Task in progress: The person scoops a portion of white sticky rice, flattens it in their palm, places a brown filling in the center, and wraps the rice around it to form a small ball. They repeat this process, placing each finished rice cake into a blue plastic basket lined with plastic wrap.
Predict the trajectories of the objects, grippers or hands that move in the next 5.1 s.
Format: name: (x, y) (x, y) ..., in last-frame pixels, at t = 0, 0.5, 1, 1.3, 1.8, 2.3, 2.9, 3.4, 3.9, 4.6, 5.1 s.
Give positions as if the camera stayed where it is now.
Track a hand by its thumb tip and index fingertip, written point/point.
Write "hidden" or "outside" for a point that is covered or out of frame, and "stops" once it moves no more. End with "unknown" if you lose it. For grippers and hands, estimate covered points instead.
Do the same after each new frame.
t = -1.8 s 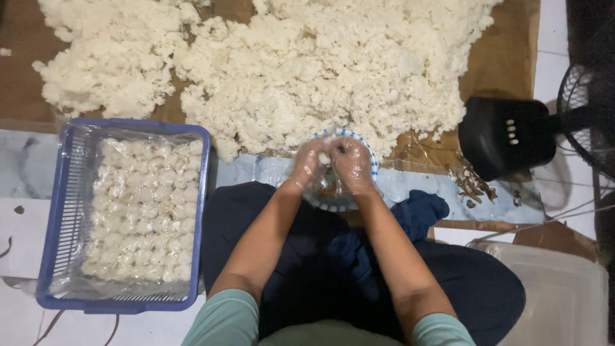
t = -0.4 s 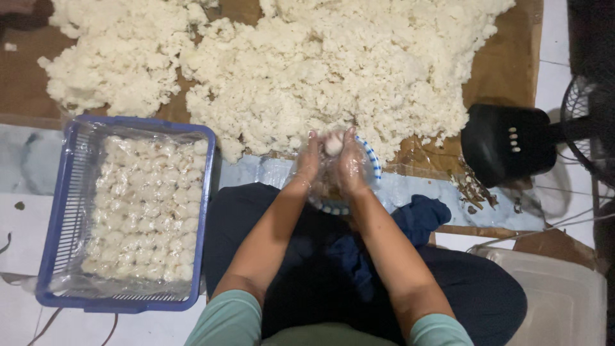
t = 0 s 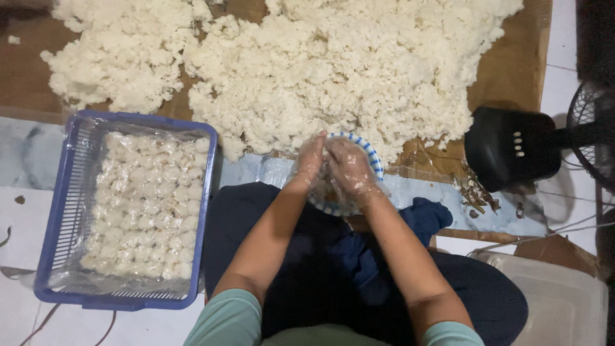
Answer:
white sticky rice ball: (328, 148) (320, 151) (308, 143) (298, 137) (237, 211) (182, 279) stops
clear plastic wrap sheet: (132, 207) (132, 207) (132, 207) (132, 207) (132, 207) (132, 207) (151, 197) (148, 201) (139, 207) stops
left hand: (320, 134)/(328, 135) (314, 134)/(325, 147) (331, 147)/(334, 143) (300, 121)/(304, 108) (180, 233)/(164, 241) (198, 258)/(188, 261) (184, 266)/(187, 265) (147, 265)/(140, 261) (149, 219)/(170, 231) (183, 169)/(195, 163) (201, 100)/(191, 89)
right hand: (328, 155)/(324, 142) (346, 142)/(340, 138) (330, 159)/(325, 150) (378, 152)/(382, 129) (401, 153)/(407, 137) (222, 215)/(215, 208) (208, 258)/(200, 251) (205, 263)/(206, 255) (166, 215)/(151, 218) (426, 154)/(430, 143) (448, 164)/(449, 154)

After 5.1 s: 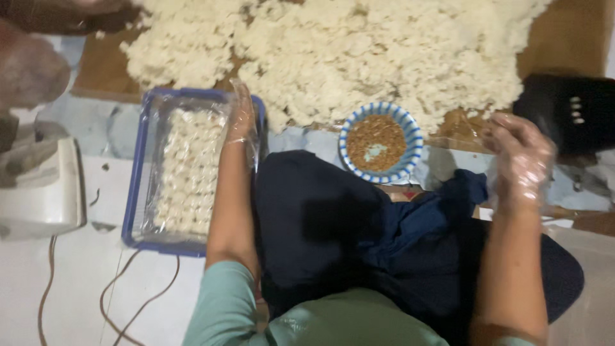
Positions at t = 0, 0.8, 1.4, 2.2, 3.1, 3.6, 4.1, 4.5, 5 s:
left hand: (248, 83)/(238, 76) (353, 104)/(348, 103) (348, 106)/(343, 104) (346, 104)/(343, 103) (343, 108)/(338, 104) (324, 105)/(333, 95) (349, 108)/(370, 115) (367, 120)/(364, 114) (349, 114)/(361, 113)
right hand: (493, 134)/(494, 123) (420, 128)/(422, 126) (411, 138)/(409, 132) (400, 144)/(396, 139) (433, 116)/(434, 108) (422, 113)/(423, 112) (357, 128)/(358, 118) (377, 151)/(374, 144) (378, 128)/(378, 127)

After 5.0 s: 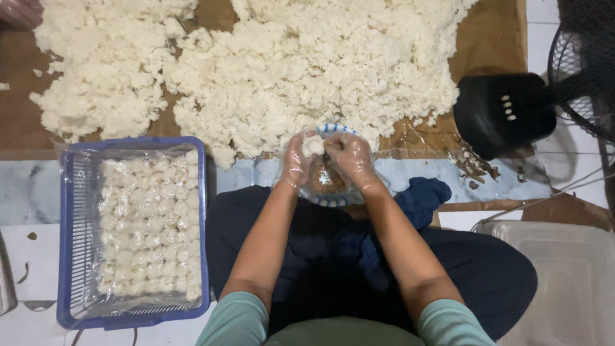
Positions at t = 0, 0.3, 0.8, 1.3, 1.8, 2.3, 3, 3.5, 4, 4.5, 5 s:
left hand: (298, 133)/(311, 129) (293, 130)/(307, 125) (315, 137)/(314, 128) (304, 133)/(317, 129) (295, 132)/(323, 140) (303, 125)/(324, 134) (309, 137)/(313, 137) (310, 143)/(306, 114) (183, 266)/(175, 264) (190, 195)/(177, 182) (307, 134)/(309, 131)
right hand: (328, 145)/(328, 143) (323, 141)/(321, 137) (333, 174)/(329, 169) (325, 146)/(323, 143) (312, 156)/(309, 142) (333, 120)/(327, 134) (315, 150)/(313, 138) (377, 129)/(382, 129) (383, 144)/(393, 137) (382, 136)/(386, 129) (380, 140)/(377, 136)

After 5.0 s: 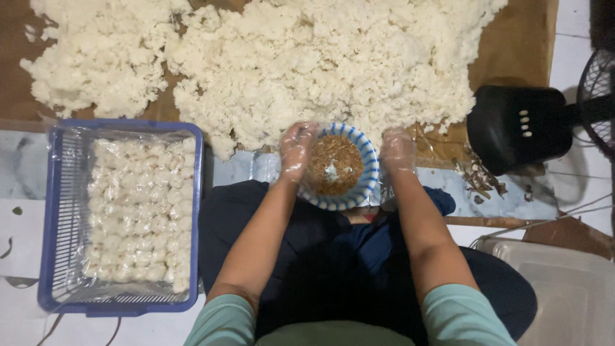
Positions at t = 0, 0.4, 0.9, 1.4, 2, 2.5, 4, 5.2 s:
left hand: (314, 128)/(316, 125) (322, 128)/(326, 127) (309, 123)/(325, 131) (319, 133)/(317, 128) (295, 125)/(319, 123) (307, 128)/(326, 135) (308, 123)/(325, 133) (312, 128)/(314, 135)
right hand: (388, 141)/(386, 136) (383, 140)/(381, 135) (320, 146)/(323, 135) (319, 164)/(320, 155) (338, 135)/(334, 131) (311, 159)/(310, 138) (318, 156)/(311, 136) (402, 115)/(398, 109)

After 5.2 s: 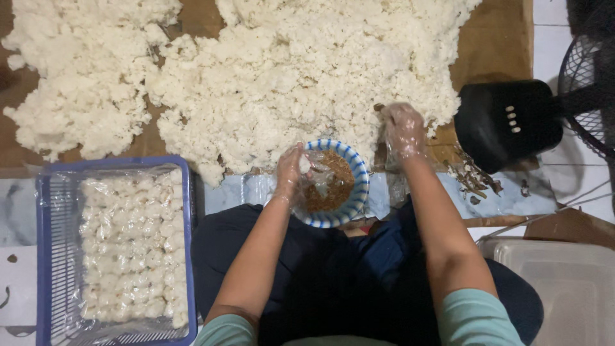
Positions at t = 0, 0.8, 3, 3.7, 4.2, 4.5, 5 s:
white sticky rice ball: (305, 164) (307, 163) hidden hidden (163, 318) stops
left hand: (300, 142)/(303, 149) (303, 144)/(307, 153) (153, 236)/(151, 232) (181, 241)/(171, 232) (313, 138)/(321, 134) (302, 138)/(318, 148) (315, 145)/(311, 138)
right hand: (388, 120)/(384, 114) (382, 100)/(385, 91) (392, 141)/(396, 134) (382, 147)/(386, 143) (357, 152)/(354, 149) (312, 164)/(309, 152) (315, 189)/(317, 182)

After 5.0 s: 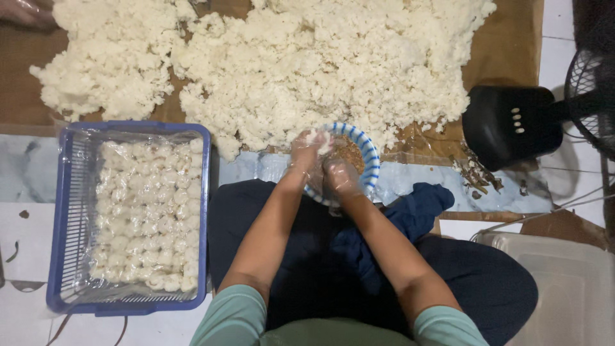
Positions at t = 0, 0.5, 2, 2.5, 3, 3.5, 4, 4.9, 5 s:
left hand: (326, 135)/(322, 129) (316, 138)/(326, 129) (311, 128)/(316, 127) (308, 126)/(320, 144) (318, 138)/(320, 140) (343, 136)/(342, 124) (153, 227)/(143, 223) (318, 124)/(340, 127) (312, 128)/(338, 134)
right hand: (322, 178)/(324, 172) (332, 142)/(329, 139) (321, 146)/(314, 136) (339, 138)/(328, 127) (317, 161)/(315, 150) (377, 120)/(376, 110) (397, 137)/(398, 129) (335, 151)/(326, 136) (325, 156)/(320, 139)

